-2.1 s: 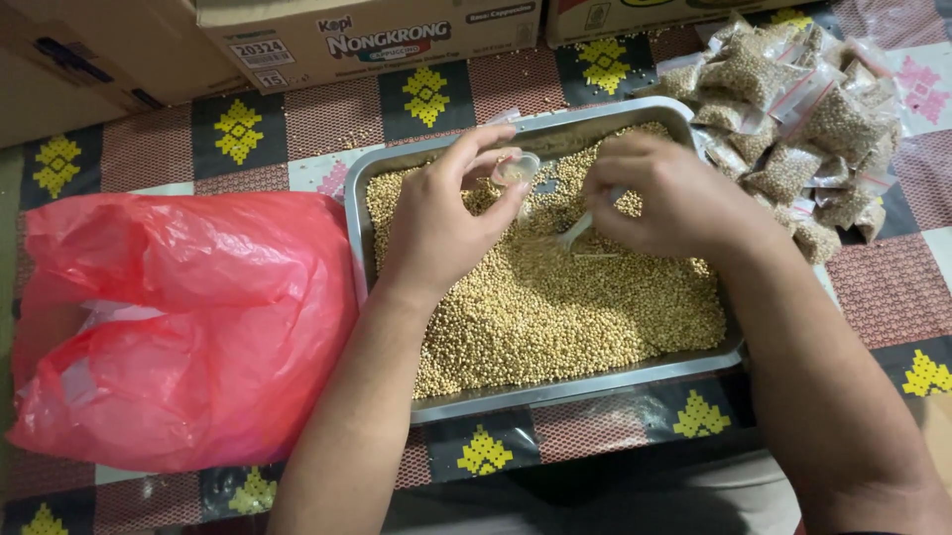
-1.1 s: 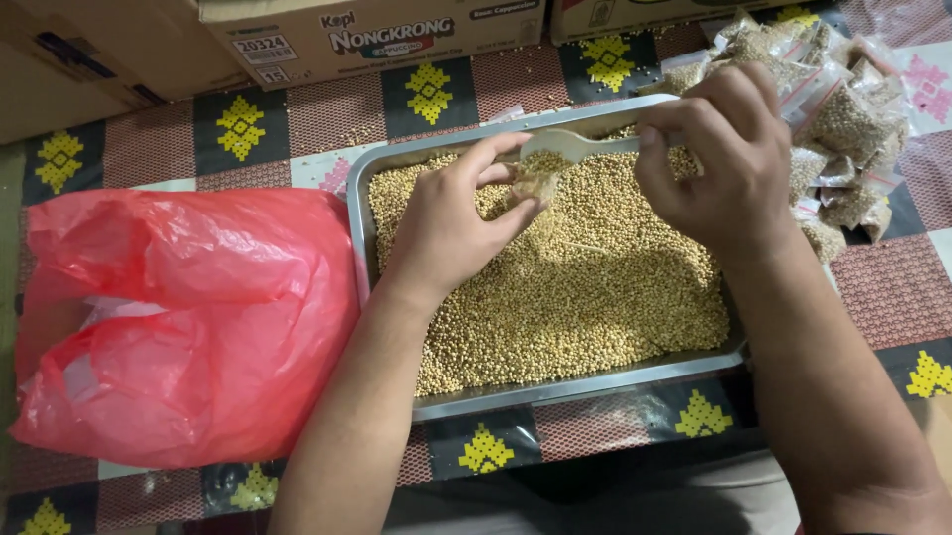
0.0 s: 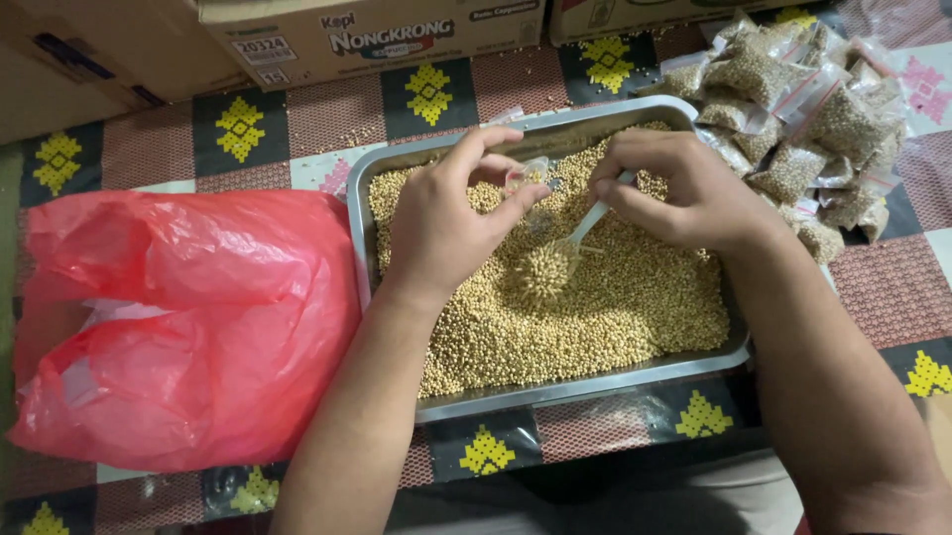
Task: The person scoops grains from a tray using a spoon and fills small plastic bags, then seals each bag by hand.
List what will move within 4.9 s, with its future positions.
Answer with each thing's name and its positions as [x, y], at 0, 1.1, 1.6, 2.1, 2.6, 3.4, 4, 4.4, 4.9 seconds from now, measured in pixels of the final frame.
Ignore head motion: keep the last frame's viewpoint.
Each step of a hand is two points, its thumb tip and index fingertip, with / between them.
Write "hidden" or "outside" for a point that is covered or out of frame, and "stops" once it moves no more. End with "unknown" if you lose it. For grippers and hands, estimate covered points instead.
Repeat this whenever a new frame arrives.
white plastic spoon: [580, 232] [596, 129] [607, 188] stops
small clear zip bag: [528, 184] [526, 160] [541, 189] [551, 198] [555, 190] [562, 212] [568, 210] [572, 212] [574, 195]
left hand: [547, 184]/[519, 137] [550, 177]/[518, 123] [582, 225]/[547, 154] [566, 228]/[556, 171] [541, 184]/[543, 167] [558, 206]/[555, 196] [564, 213]/[572, 184] [567, 206]/[573, 166] [575, 226]/[570, 171]
right hand: [610, 195]/[605, 197] [630, 126]/[630, 124] [578, 225]/[560, 193] [582, 211]/[578, 189] [586, 188]/[587, 172] [586, 209]/[590, 194] [590, 207]/[588, 173] [591, 198]/[594, 184] [582, 200]/[571, 170]

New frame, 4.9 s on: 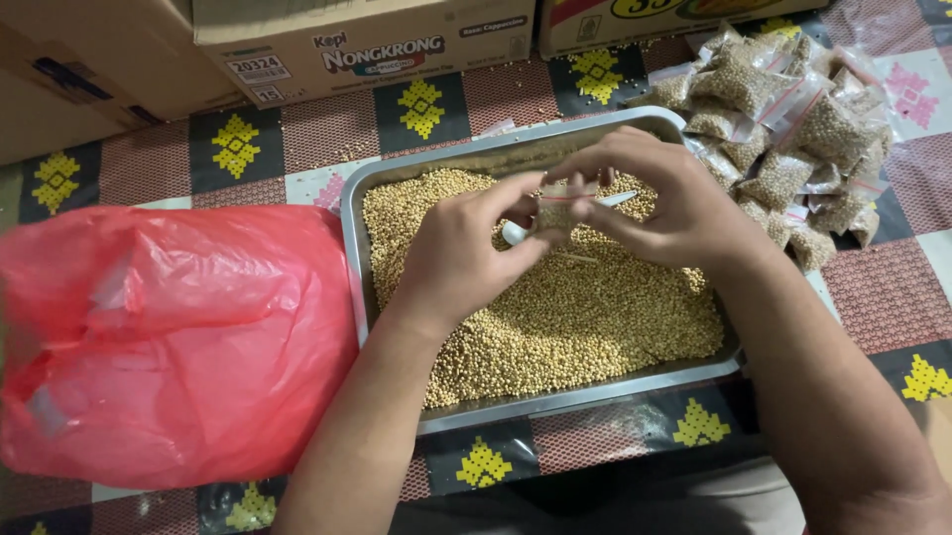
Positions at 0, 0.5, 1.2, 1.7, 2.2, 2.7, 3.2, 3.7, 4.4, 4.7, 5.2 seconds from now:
white plastic spoon: [598, 204] [598, 204] [598, 204] [598, 204] [543, 223] [540, 225] [547, 199] [540, 207] [539, 183] [556, 178] [554, 147]
small clear zip bag: [561, 208] [566, 193] [927, 53] [871, 93] [824, 127] stops
small clear zip bag: hidden hidden hidden hidden hidden [154, 312] [109, 311] [249, 355] [473, 154] [477, 165] [486, 188]
left hand: [562, 240]/[554, 186] [556, 217]/[520, 120] [627, 245]/[590, 142] [389, 268]/[336, 218] [170, 313]/[136, 299] [215, 315]/[173, 289] [75, 381]/[62, 376] [233, 362]/[221, 339] [484, 157]/[489, 136] [492, 168]/[473, 164] [488, 191]/[478, 171]
right hand: [567, 213]/[555, 185] [573, 206]/[582, 176] [910, 75]/[932, 47] [720, 146]/[717, 115] [591, 209]/[563, 204] [577, 219]/[562, 206] [578, 211]/[566, 196] [579, 216]/[564, 197] [581, 200]/[576, 184] [617, 180]/[594, 178] [622, 158]/[608, 148]

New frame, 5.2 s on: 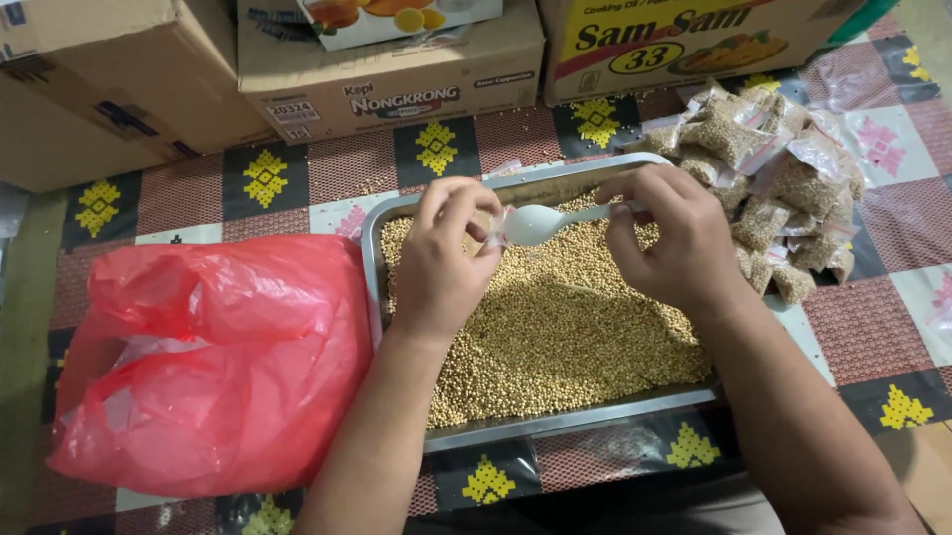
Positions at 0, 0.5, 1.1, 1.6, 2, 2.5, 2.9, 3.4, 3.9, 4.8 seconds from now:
white plastic spoon: [568, 217] [565, 220] [561, 231] [633, 193] [632, 227] [586, 259] [602, 234] [589, 227] [624, 234] [605, 212]
small clear zip bag: [498, 227] [504, 232] [516, 250] [495, 235] [501, 225] [513, 240] [521, 258] [523, 265] [524, 249] [526, 264]
left hand: [500, 230]/[492, 213] [533, 258]/[521, 201] [559, 269]/[535, 220] [543, 256]/[522, 217] [537, 243]/[507, 195] [547, 261]/[526, 216] [547, 282]/[533, 239] [557, 297]/[531, 242] [548, 263]/[535, 233] [544, 290]/[541, 240]
right hand: [623, 205]/[610, 196] [605, 213]/[603, 202] [582, 238]/[580, 221] [678, 163]/[672, 173] [640, 167]/[642, 199] [586, 223]/[599, 260] [630, 170]/[616, 207] [647, 181]/[626, 195] [615, 185]/[630, 216] [666, 155]/[641, 181]

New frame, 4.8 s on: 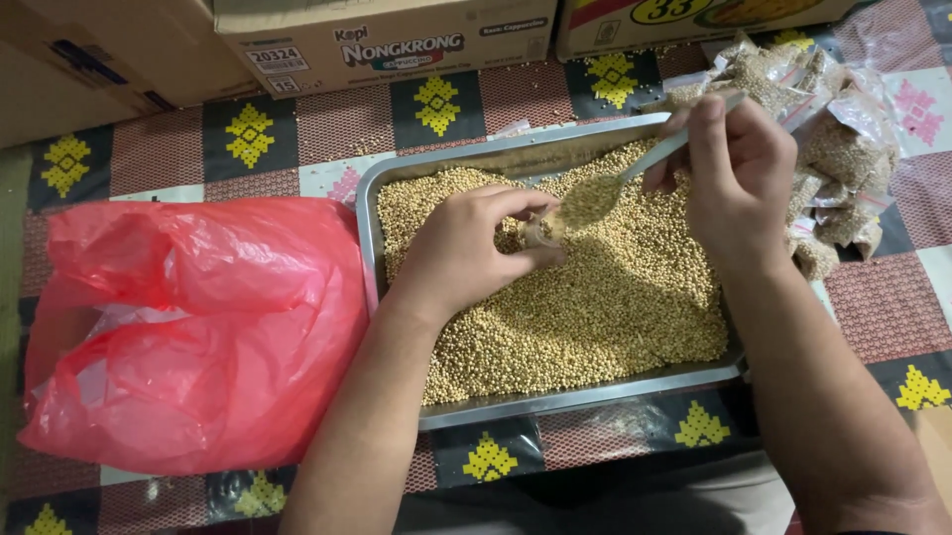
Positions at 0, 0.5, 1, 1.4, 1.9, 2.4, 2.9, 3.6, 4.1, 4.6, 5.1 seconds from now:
white plastic spoon: [631, 172] [655, 196] [611, 241] [641, 189] [636, 166] [583, 229] stops
small clear zip bag: [538, 230] [539, 225] [541, 225] [546, 231] [543, 224] [539, 207] [550, 216] [563, 209] [567, 205] [571, 221] [559, 228]
left hand: [557, 259]/[555, 205] [568, 259]/[558, 215] [569, 255]/[559, 214] [560, 254]/[555, 216] [569, 259]/[548, 216] [568, 226]/[539, 187] [577, 246]/[560, 184] [583, 249]/[567, 183] [553, 202]/[550, 181] [565, 218]/[563, 206] [563, 220]/[563, 199]
right hand: [703, 107]/[670, 139] [680, 130]/[666, 161] [603, 180]/[602, 218] [689, 108]/[659, 152] [708, 119]/[679, 138] [577, 222]/[573, 192] [584, 216]/[587, 207] [606, 187]/[612, 184] [601, 192]/[615, 186] [580, 223]/[590, 208] [582, 224]/[584, 210]

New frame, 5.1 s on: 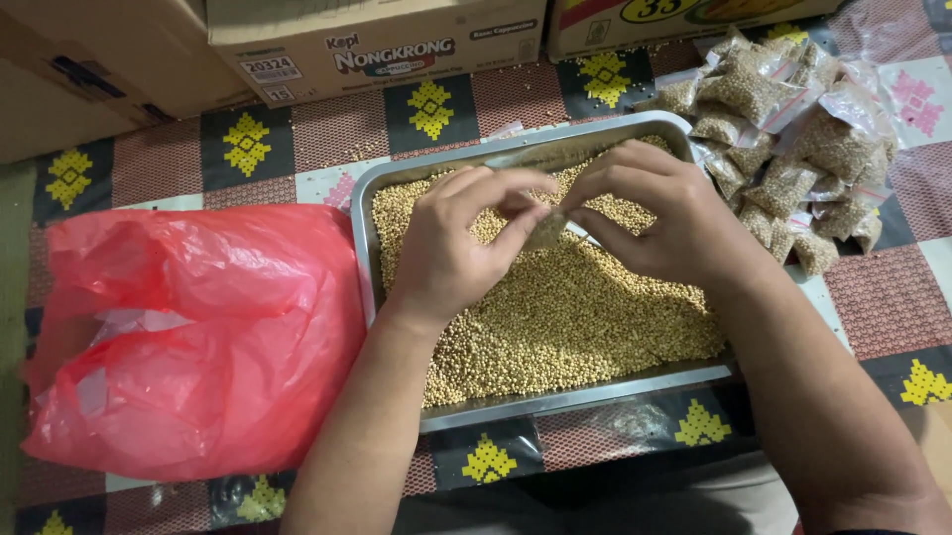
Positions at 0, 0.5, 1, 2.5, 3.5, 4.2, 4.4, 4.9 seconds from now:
small clear zip bag: [547, 226] [553, 206] [554, 207] [550, 224] [559, 229] [569, 218] [599, 202] [849, 244]
left hand: [551, 218]/[549, 197] [546, 207]/[533, 172] [539, 201]/[533, 167] [551, 225]/[560, 184] [546, 214]/[544, 166] [569, 238]/[559, 201] [562, 232]/[548, 187] [555, 205]/[541, 173]
right hand: [571, 221]/[573, 207] [583, 202]/[590, 192] [584, 201]/[593, 195] [572, 231]/[573, 216] [573, 223]/[573, 205] [573, 230]/[564, 185] [600, 209]/[594, 173] [871, 216]/[868, 196]

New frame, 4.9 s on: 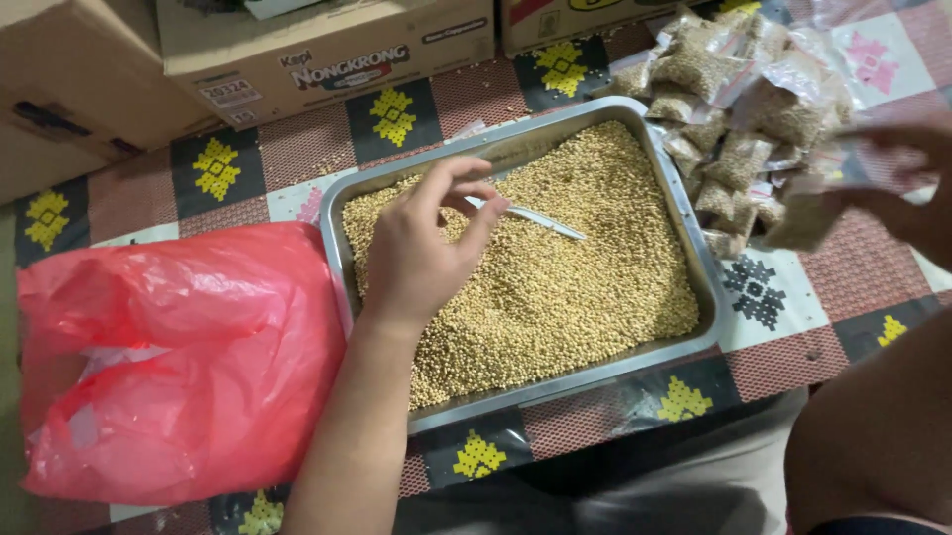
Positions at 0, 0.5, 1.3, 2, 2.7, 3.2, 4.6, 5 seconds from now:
white plastic spoon: [527, 214] [511, 217] [525, 208] [556, 176] [618, 215] [576, 227] [544, 186] [537, 206]
small clear zip bag: [811, 213] [793, 236] stops
small clear zip bag: hidden hidden [169, 345] [87, 342] [56, 384] [430, 204] [494, 214] [490, 212]
left hand: [507, 203]/[489, 173] [208, 268]/[215, 284] [202, 337]/[164, 326] [64, 386]/[49, 385] outside/[18, 434] [412, 185]/[398, 157] [524, 233]/[493, 192] [534, 238]/[495, 182]
right hand: [827, 183]/[822, 164] [552, 231]/[560, 203] [565, 215]/[577, 205] [572, 146]/[580, 132] [604, 125]/[610, 162] [569, 173]/[571, 211] [604, 166]/[590, 162] [581, 221]/[581, 196]

